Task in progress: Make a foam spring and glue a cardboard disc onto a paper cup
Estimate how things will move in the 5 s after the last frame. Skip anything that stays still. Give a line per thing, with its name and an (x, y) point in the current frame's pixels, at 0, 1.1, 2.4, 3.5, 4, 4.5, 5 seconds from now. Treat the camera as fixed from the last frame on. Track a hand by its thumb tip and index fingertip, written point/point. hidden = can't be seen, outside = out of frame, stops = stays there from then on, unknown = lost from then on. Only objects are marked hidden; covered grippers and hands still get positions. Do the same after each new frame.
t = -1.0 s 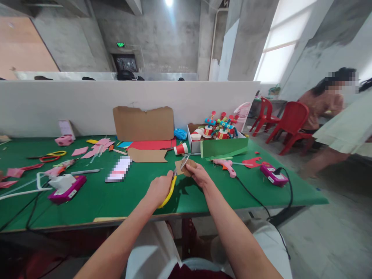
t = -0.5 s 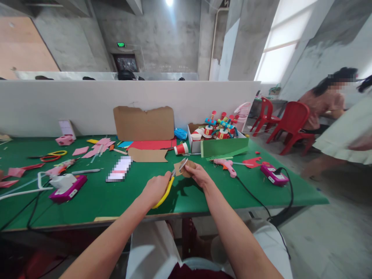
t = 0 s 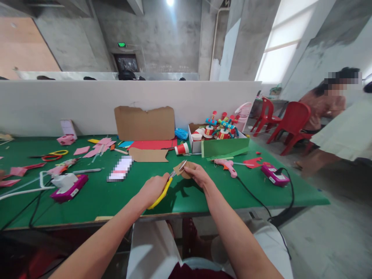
curved cardboard offcut: hidden (179, 173) (181, 174) (182, 176) (183, 182) (181, 182) (179, 181)

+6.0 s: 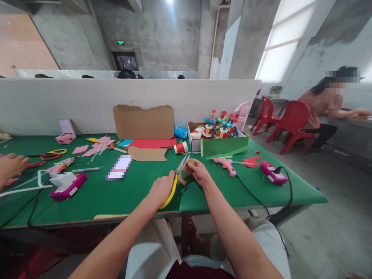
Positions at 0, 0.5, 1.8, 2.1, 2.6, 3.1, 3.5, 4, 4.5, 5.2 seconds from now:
scissors with yellow and red handles: (175, 177) (175, 177) (170, 179) (170, 179) (173, 178) (169, 179) (168, 179) (154, 171) (165, 196) (171, 203)
round cardboard disc: (188, 168) (188, 168) (186, 170) (186, 170) (185, 171) (185, 172) (184, 172) (190, 161) (196, 155) (202, 155)
curved cardboard offcut: (181, 179) (179, 178) (176, 182) (175, 182) (176, 182) (174, 182) (174, 182) (170, 203) (170, 203) (177, 212)
left hand: (171, 182)/(173, 179) (170, 182)/(172, 179) (163, 186)/(167, 183) (163, 186)/(166, 183) (167, 183)/(169, 181) (164, 183)/(165, 182) (161, 185)/(164, 183) (153, 173)/(152, 172) (163, 195)/(162, 192) (163, 203)/(175, 194)
right hand: (187, 163)/(188, 161) (187, 163)/(188, 161) (184, 166)/(185, 164) (184, 167)/(184, 164) (183, 168)/(183, 164) (181, 171)/(181, 166) (180, 172)/(181, 168) (195, 156)/(193, 157) (199, 156)/(200, 157) (203, 156)/(205, 159)

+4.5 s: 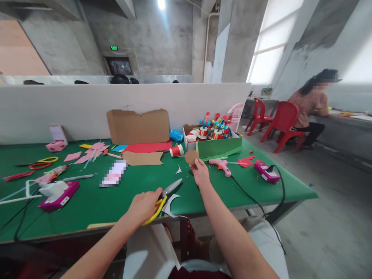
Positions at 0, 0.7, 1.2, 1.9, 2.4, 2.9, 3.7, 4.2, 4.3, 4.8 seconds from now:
scissors with yellow and red handles: (162, 199) (168, 206) (171, 213) (147, 170) (143, 174) stops
round cardboard disc: (191, 157) (197, 156) (198, 157) (195, 156) (194, 157) (178, 171) (181, 173) stops
curved cardboard offcut: (168, 207) (174, 215) (177, 207) hidden hidden hidden hidden hidden hidden hidden
red and white paper cup: (177, 150) (177, 150) (177, 150) (177, 150) (177, 150) (177, 150) (166, 150) (170, 153) (170, 153) (165, 152)
pink hot glue gun: (220, 164) (220, 164) (220, 164) (220, 164) (220, 164) (220, 164) (220, 164) (220, 163) (220, 163) (207, 158)
left hand: (159, 199)/(159, 196) (159, 207)/(172, 197) (166, 217)/(179, 208) (161, 170)/(163, 165) (185, 210)/(195, 200) (173, 149)/(175, 144) (159, 143)/(165, 150) (164, 145)/(168, 152) (164, 145)/(168, 152) (158, 145)/(167, 148)
right hand: (194, 157)/(196, 159) (199, 158)/(201, 160) (200, 158)/(201, 161) (197, 156)/(199, 160) (196, 157)/(197, 160) (184, 167)/(183, 163) (185, 167)/(190, 161) (223, 168)/(225, 170) (223, 168)/(225, 169) (205, 158)/(208, 160)

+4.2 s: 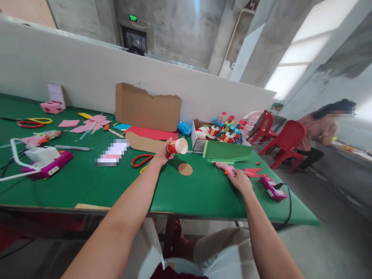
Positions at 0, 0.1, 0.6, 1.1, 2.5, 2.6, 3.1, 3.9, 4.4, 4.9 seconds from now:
round cardboard disc: (185, 169) (185, 169) (185, 169) (185, 169) (185, 169) (185, 169) (185, 169) (187, 159) (189, 152) (192, 155)
red and white paper cup: (178, 146) (178, 147) (173, 144) (175, 145) (175, 145) (175, 145) (175, 145) (174, 144) (180, 161) (175, 161)
pink hot glue gun: (227, 169) (227, 169) (218, 161) (202, 160) (205, 160) (205, 160) (225, 169) (227, 173) stops
left hand: (174, 136)/(176, 145) (173, 136)/(176, 145) (167, 135)/(176, 140) (170, 136)/(178, 141) (170, 136)/(177, 142) (170, 136)/(177, 142) (170, 135)/(177, 142) (169, 135)/(175, 141) (182, 150)/(182, 157) (185, 152)/(184, 161)
right hand: (228, 175)/(230, 177) (229, 175)/(230, 176) (216, 161)/(217, 163) (201, 165)/(201, 160) unknown

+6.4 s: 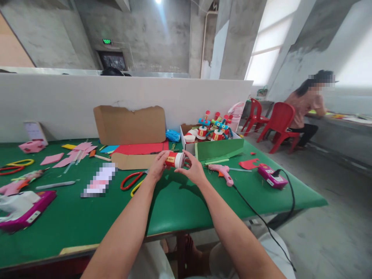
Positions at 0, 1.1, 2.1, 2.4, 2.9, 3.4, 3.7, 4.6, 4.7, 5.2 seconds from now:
round cardboard disc: (183, 160) (173, 156) (180, 167) (179, 164) (178, 162) stops
red and white paper cup: (174, 160) (170, 157) (181, 159) (179, 161) (178, 167) stops
left hand: (170, 151)/(173, 152) (177, 159)/(173, 147) (182, 174)/(183, 149) (181, 168)/(182, 154) (181, 163)/(182, 163) (181, 160)/(184, 163) (180, 160)/(183, 163) stops
right hand: (174, 170)/(181, 150) (184, 159)/(192, 142) (187, 174)/(182, 149) (187, 160)/(181, 152) (183, 158)/(177, 159) (183, 159)/(179, 159) (181, 159)/(178, 160) (174, 167)/(180, 149) stops

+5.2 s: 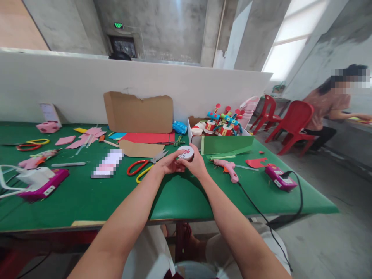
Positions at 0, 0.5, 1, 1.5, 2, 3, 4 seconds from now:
round cardboard disc: (185, 153) (186, 153) (180, 149) (177, 147) stops
red and white paper cup: (185, 159) (185, 159) (181, 156) (179, 153) stops
pink hot glue gun: (227, 167) (227, 167) (227, 167) (226, 165) (221, 158) (195, 154) (195, 154)
left hand: (185, 150)/(186, 157) (186, 151)/(187, 157) (179, 148)/(182, 152) (175, 145)/(179, 150) (175, 144)/(182, 149) stops
right hand: (178, 159)/(187, 142) (178, 158)/(187, 145) (206, 145)/(212, 139) (228, 167)/(230, 172) (221, 157)/(220, 161) (195, 161)/(197, 154) (195, 162)/(197, 152)

